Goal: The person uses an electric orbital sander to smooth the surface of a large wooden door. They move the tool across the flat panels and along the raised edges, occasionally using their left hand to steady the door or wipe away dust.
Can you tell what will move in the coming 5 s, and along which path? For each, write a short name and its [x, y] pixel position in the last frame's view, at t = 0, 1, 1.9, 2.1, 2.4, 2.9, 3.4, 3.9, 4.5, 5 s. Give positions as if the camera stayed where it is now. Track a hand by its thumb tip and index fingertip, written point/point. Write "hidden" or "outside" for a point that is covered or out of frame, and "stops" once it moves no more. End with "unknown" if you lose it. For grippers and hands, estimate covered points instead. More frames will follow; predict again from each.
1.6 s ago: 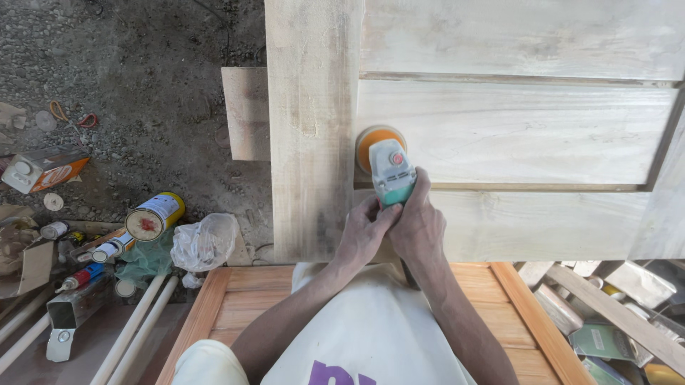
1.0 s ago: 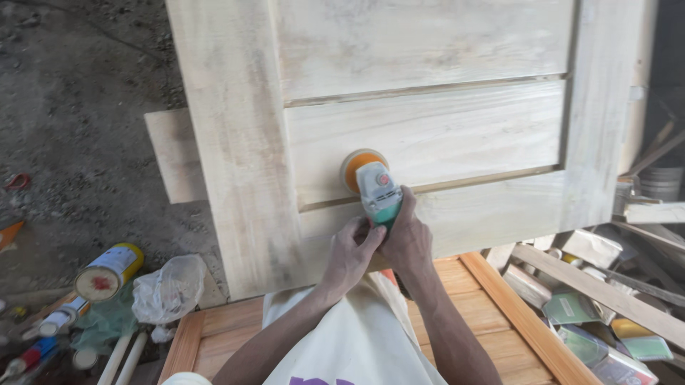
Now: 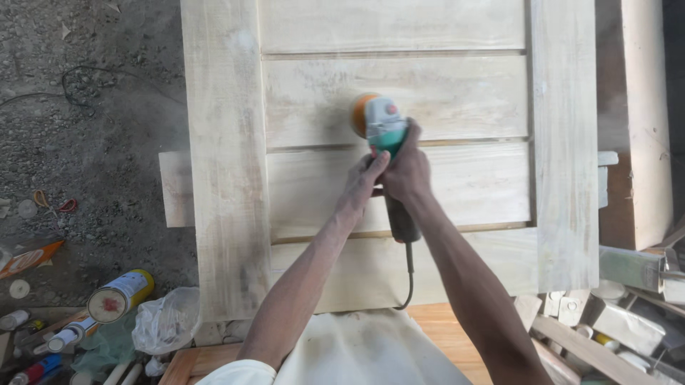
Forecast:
left hand: [384, 155]/[388, 156] [481, 137]/[472, 147] [343, 147]/[351, 143] [403, 150]/[403, 150] [489, 154]/[481, 164] [552, 142]/[537, 156] [521, 134]/[508, 153] [387, 149]/[389, 160] [323, 157]/[331, 154] [398, 141]/[399, 148]
right hand: [374, 159]/[411, 121] [453, 150]/[492, 118] [350, 156]/[361, 116] [402, 153]/[421, 118] [469, 153]/[507, 127] [522, 150]/[561, 128] [490, 140]/[533, 115] [374, 151]/[405, 116] [331, 162]/[338, 118] [378, 147]/[412, 117]

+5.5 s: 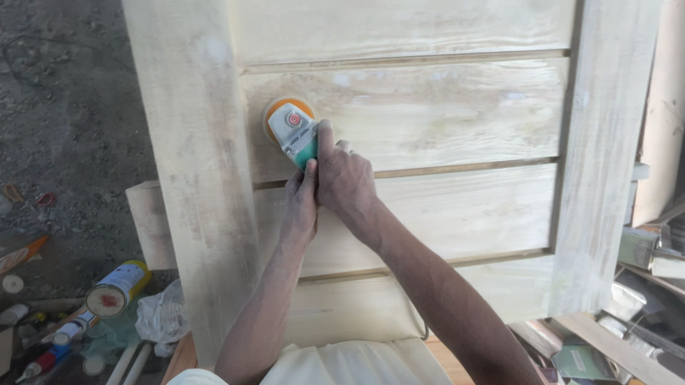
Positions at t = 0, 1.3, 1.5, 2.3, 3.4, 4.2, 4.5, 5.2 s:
left hand: [311, 163]/[327, 159] [529, 146]/[507, 163] [434, 137]/[428, 153] [361, 125]/[373, 129] [386, 120]/[395, 125] [548, 118]/[530, 140] [557, 120]/[525, 142] [408, 123]/[413, 127]
right hand: [321, 167]/[331, 125] [489, 152]/[548, 124] [409, 144]/[458, 116] [366, 134]/[383, 91] [394, 128]/[413, 86] [514, 125]/[563, 99] [517, 125]/[570, 106] [420, 135]/[442, 91]

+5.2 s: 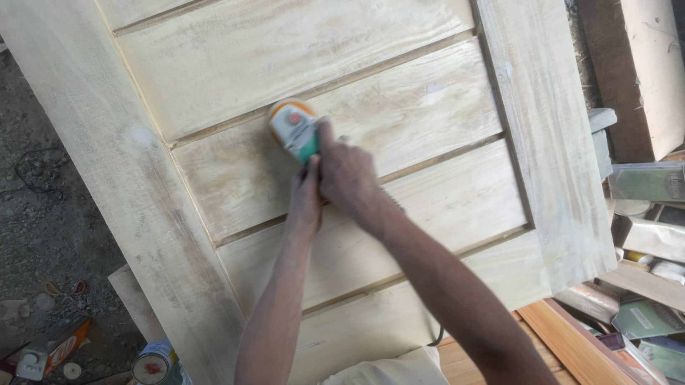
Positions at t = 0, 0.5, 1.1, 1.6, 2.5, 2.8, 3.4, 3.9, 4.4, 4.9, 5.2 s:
left hand: [311, 158]/[329, 155] [421, 118]/[424, 140] [351, 146]/[365, 146] [503, 106]/[493, 125] [495, 85]/[480, 109] [491, 90]/[478, 113] [488, 182]/[476, 194] [461, 183]/[454, 194] [450, 162]/[446, 169] [491, 112]/[485, 130] [448, 127]/[445, 137]
right hand: [323, 166]/[330, 121] [409, 127]/[442, 98] [365, 158]/[378, 114] [484, 113]/[525, 84] [478, 94]/[514, 71] [477, 102]/[512, 77] [474, 186]/[512, 156] [464, 193]/[492, 149] [453, 169]/[481, 132] [489, 126]/[518, 89] [454, 141]/[482, 96]

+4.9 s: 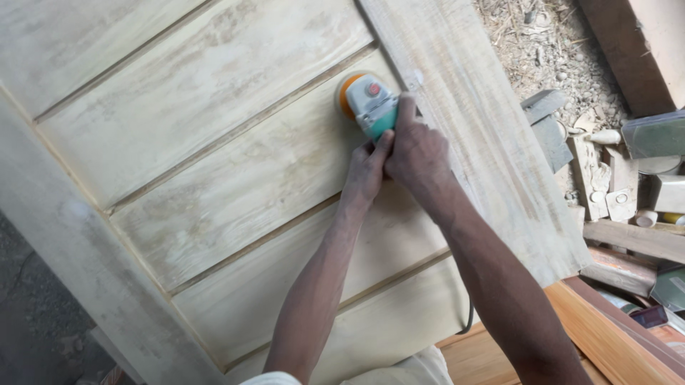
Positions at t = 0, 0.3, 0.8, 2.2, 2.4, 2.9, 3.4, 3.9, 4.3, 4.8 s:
left hand: [387, 131]/[399, 145] [345, 154]/[359, 158] [374, 137]/[387, 143] [401, 140]/[408, 150] [418, 175]/[420, 184] [298, 233]/[312, 221] [394, 165]/[402, 177] [290, 219]/[304, 210] [311, 236]/[308, 235] [293, 173]/[258, 144]
right hand: [386, 146]/[407, 103] [350, 169]/[368, 119] [376, 147]/[397, 101] [393, 155]/[422, 113] [403, 184]/[440, 146] [308, 244]/[315, 195] [383, 177]/[411, 132] [300, 223]/[306, 176] [331, 225]/[337, 172] [375, 172]/[405, 129]

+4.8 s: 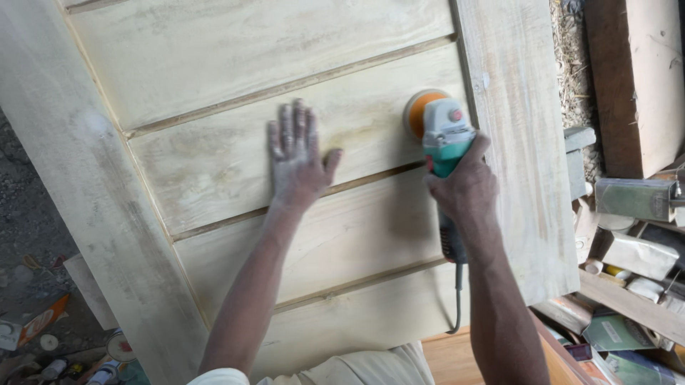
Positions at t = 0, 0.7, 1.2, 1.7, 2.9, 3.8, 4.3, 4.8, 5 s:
left hand: [339, 149]/[310, 111] [281, 169]/[254, 144] [246, 171]/[268, 169] [273, 176]/[290, 177] [136, 180]/[177, 185] [171, 277]/[196, 269] [154, 226]/[187, 221] [151, 179]/[189, 186] [149, 185]/[187, 189]
right hand: [429, 168]/[474, 133] [407, 148]/[447, 111] [244, 183]/[260, 143] [268, 187]/[291, 143] [141, 188]/[163, 156] [171, 278]/[197, 243] [153, 231]/[181, 196] [155, 186]/[181, 156] [159, 190]/[180, 159]

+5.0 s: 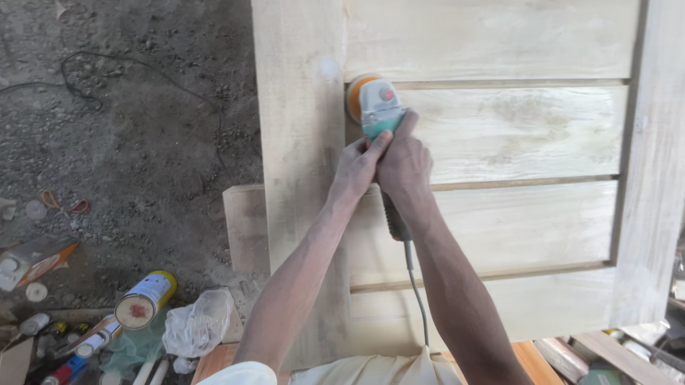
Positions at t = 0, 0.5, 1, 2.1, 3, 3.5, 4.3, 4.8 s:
left hand: [387, 132]/[391, 146] [387, 142]/[374, 103] [450, 164]/[451, 159] [381, 152]/[385, 159] [457, 214]/[445, 188] [394, 156]/[397, 165] [378, 178]/[383, 183] [378, 224]/[380, 230]
right hand: [372, 140]/[409, 116] [500, 154]/[550, 124] [452, 160]/[500, 133] [368, 160]/[408, 134] [482, 176]/[534, 152] [378, 161]/[420, 136] [364, 181]/[407, 156] [365, 227]/[407, 203]

